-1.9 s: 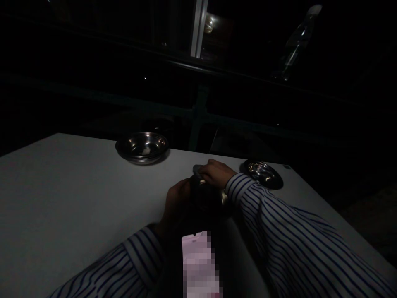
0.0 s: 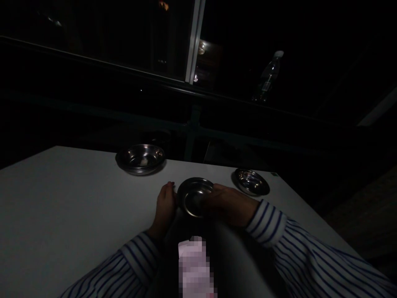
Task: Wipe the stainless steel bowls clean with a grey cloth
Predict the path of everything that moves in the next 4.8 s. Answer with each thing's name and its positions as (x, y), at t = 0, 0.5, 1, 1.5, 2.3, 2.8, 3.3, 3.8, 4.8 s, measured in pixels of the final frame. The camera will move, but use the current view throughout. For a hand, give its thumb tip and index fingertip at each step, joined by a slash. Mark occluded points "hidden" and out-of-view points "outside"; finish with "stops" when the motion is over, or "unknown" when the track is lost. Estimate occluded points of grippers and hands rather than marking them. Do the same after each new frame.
grey cloth: (210, 207) (234, 193) (245, 191) (243, 172) (263, 175) (275, 172) (245, 181) (241, 183) (247, 177)
small stainless steel bowl: (197, 197) (203, 194) (214, 194) stops
left hand: (172, 182)/(177, 185) (176, 181)/(177, 180) (242, 172)/(232, 163) (246, 167)/(239, 168) (234, 170)/(226, 164) (268, 190)/(261, 176) (244, 165)/(237, 167) (248, 173)/(242, 166) (220, 157)/(216, 157)
right hand: (210, 211)/(202, 213) (236, 189)/(228, 184) (251, 175)/(242, 170) (249, 173)/(246, 163) (290, 159)/(282, 154) (286, 156)/(277, 152) (257, 172)/(254, 172) (251, 177)/(245, 179) (287, 167)/(280, 164)

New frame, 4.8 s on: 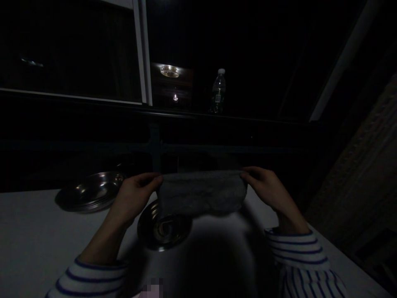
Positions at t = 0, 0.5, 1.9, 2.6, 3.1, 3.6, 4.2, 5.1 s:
grey cloth: (202, 194) (207, 207) (201, 209) (200, 203) (208, 202) (221, 219) (213, 222) (175, 184)
small stainless steel bowl: (164, 225) (164, 225) (164, 225) (164, 225) (164, 225) (165, 222) (164, 219) (159, 204)
left hand: (166, 177)/(165, 177) (178, 187)/(180, 182) (200, 194)/(189, 175) (189, 185)/(187, 183) (178, 187)/(174, 181) (168, 256)/(176, 252) (164, 212)/(168, 216) (154, 186)/(164, 183)
right hand: (242, 173)/(238, 171) (244, 165)/(241, 171) (209, 199)/(201, 196) (210, 190)/(206, 173) (214, 186)/(211, 187) (225, 200)/(219, 196) (218, 204)/(214, 203) (161, 203)/(157, 191)

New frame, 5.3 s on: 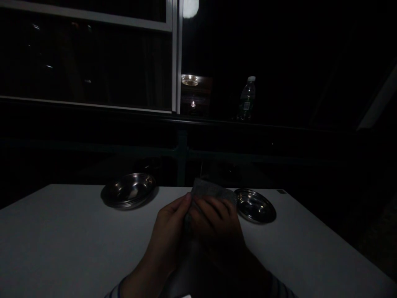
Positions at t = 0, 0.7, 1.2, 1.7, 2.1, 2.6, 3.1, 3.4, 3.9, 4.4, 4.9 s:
grey cloth: (211, 197) (212, 202) (205, 202) (206, 205) (209, 207) (211, 205) (211, 208) (210, 208) (214, 208) stops
small stainless steel bowl: (197, 214) (198, 211) (196, 212) (198, 214) (201, 222) (200, 221) (200, 217) (199, 216) (203, 221) stops
left hand: (194, 196)/(201, 194) (192, 196)/(201, 198) (193, 197)/(200, 199) (195, 199)/(202, 205) (198, 200)/(205, 207) (197, 201)/(202, 207) (196, 199)/(201, 206) (196, 199)/(200, 207) (201, 202)/(205, 210) (199, 201)/(203, 210) (197, 199)/(201, 211)
right hand: (196, 219)/(188, 207) (205, 212)/(203, 200) (198, 221)/(198, 206) (200, 224)/(196, 207) (201, 226)/(195, 209) (205, 224)/(200, 210) (202, 233)/(196, 218) (201, 230)/(197, 214) (212, 214)/(206, 203) (204, 228)/(200, 212) (210, 219)/(205, 208)

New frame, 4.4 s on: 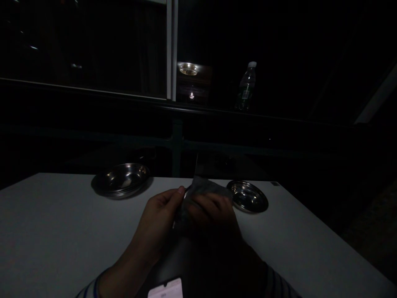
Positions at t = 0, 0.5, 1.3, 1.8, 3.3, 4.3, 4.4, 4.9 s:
left hand: (189, 189)/(194, 198) (188, 187)/(192, 199) (183, 184)/(185, 197) (187, 187)/(191, 195) (189, 187)/(190, 196) (191, 188)/(189, 208) stops
right hand: (194, 216)/(191, 200) (201, 207)/(196, 197) (197, 216)/(192, 202) (198, 215)/(193, 203) (198, 218)/(192, 205) (199, 215)/(193, 203) (200, 213)/(194, 202) (195, 221)/(191, 207)

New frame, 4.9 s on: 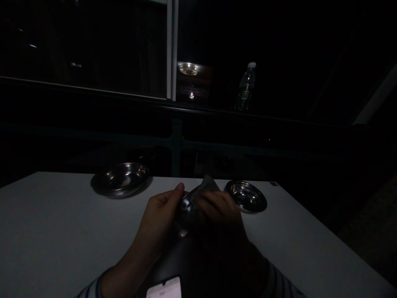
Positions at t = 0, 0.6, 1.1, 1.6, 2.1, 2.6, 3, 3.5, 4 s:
small stainless steel bowl: (190, 211) (192, 210) (192, 208) (192, 207) (193, 202) (190, 197) (191, 199) (196, 203) (194, 206)
left hand: (189, 186)/(190, 207) (190, 188)/(185, 207) (191, 188)/(188, 201) (189, 188)/(186, 201) (187, 186)/(186, 195) (182, 183)/(182, 194) (188, 187)/(188, 199) (194, 191)/(195, 202) (194, 191)/(194, 205)
right hand: (194, 220)/(190, 206) (204, 207)/(197, 199) (205, 207)/(198, 199) (202, 212)/(195, 204) (211, 206)/(204, 198) (204, 219)/(199, 205) (200, 218)/(196, 206) (207, 208)/(203, 197) (199, 215)/(194, 201)

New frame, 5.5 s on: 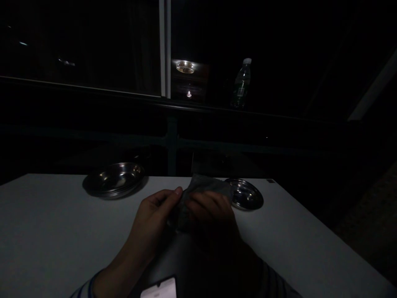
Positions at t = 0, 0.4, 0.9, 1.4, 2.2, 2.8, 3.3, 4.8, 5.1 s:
grey cloth: (203, 195) (209, 188) (203, 194) (196, 199) (201, 196) (204, 194) (208, 187) (205, 192) (213, 194)
small stainless steel bowl: (186, 208) (187, 207) (186, 206) (184, 202) (186, 204) (188, 206) (189, 211) (188, 203) (193, 202)
left hand: (184, 190)/(184, 203) (183, 189)/(183, 202) (183, 189)/(182, 201) (178, 187)/(179, 197) (181, 191)/(183, 200) (182, 189)/(177, 206) (184, 191)/(178, 206) (182, 186)/(186, 198) (183, 191)/(189, 192)
right hand: (196, 210)/(191, 199) (198, 209)/(193, 199) (197, 212)/(192, 204) (186, 224)/(181, 209) (187, 218)/(183, 208) (201, 206)/(196, 199) (195, 210)/(190, 200) (206, 198)/(201, 190) (218, 186)/(214, 180)

